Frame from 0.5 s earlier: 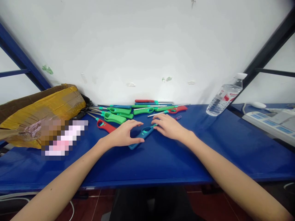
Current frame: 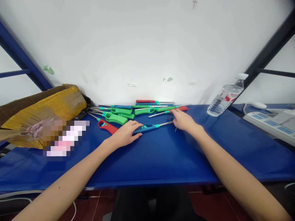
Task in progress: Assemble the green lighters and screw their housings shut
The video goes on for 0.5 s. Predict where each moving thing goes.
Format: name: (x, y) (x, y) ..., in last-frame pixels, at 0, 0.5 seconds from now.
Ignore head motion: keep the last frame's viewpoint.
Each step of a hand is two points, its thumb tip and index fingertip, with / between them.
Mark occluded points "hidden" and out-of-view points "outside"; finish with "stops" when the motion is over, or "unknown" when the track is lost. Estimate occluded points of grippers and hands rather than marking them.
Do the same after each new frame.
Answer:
left hand: (141, 133)/(144, 126) (138, 124)/(141, 122)
right hand: (176, 119)/(170, 112) (177, 116)/(177, 112)

